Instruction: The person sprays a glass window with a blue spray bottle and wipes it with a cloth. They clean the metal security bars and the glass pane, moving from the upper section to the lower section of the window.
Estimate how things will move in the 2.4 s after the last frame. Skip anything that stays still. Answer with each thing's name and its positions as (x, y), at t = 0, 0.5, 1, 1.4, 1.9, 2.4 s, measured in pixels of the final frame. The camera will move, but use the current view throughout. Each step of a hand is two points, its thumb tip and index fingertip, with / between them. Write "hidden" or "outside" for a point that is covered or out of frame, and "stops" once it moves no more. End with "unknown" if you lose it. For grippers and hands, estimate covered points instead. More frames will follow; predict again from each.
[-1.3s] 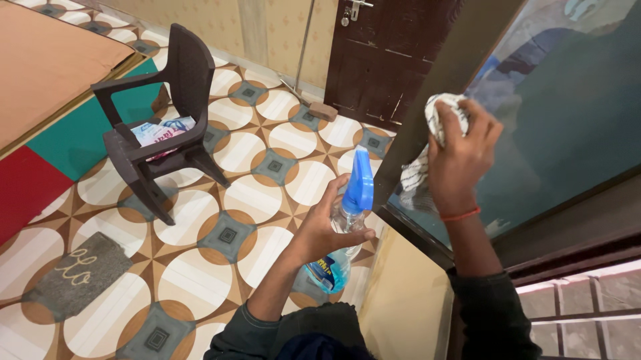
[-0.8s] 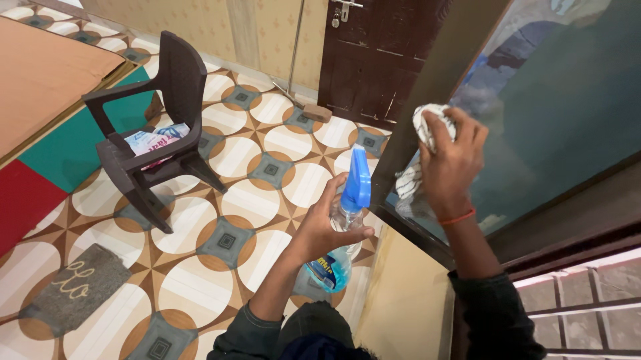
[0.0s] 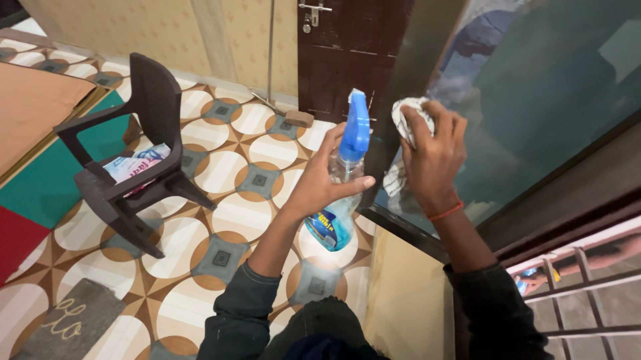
white patterned cloth: (407, 135) (424, 77) (388, 128) (424, 79) (394, 142) (448, 117)
left hand: (371, 184)/(353, 124) (366, 183)/(346, 123) (360, 186)/(345, 130) (359, 186)/(343, 128) (355, 188)/(339, 132) (362, 186)/(345, 122)
right hand: (404, 137)/(405, 109) (438, 63)/(430, 37) (388, 132)/(382, 108) (431, 64)/(427, 42) (396, 141)/(393, 114) (442, 113)/(453, 85)

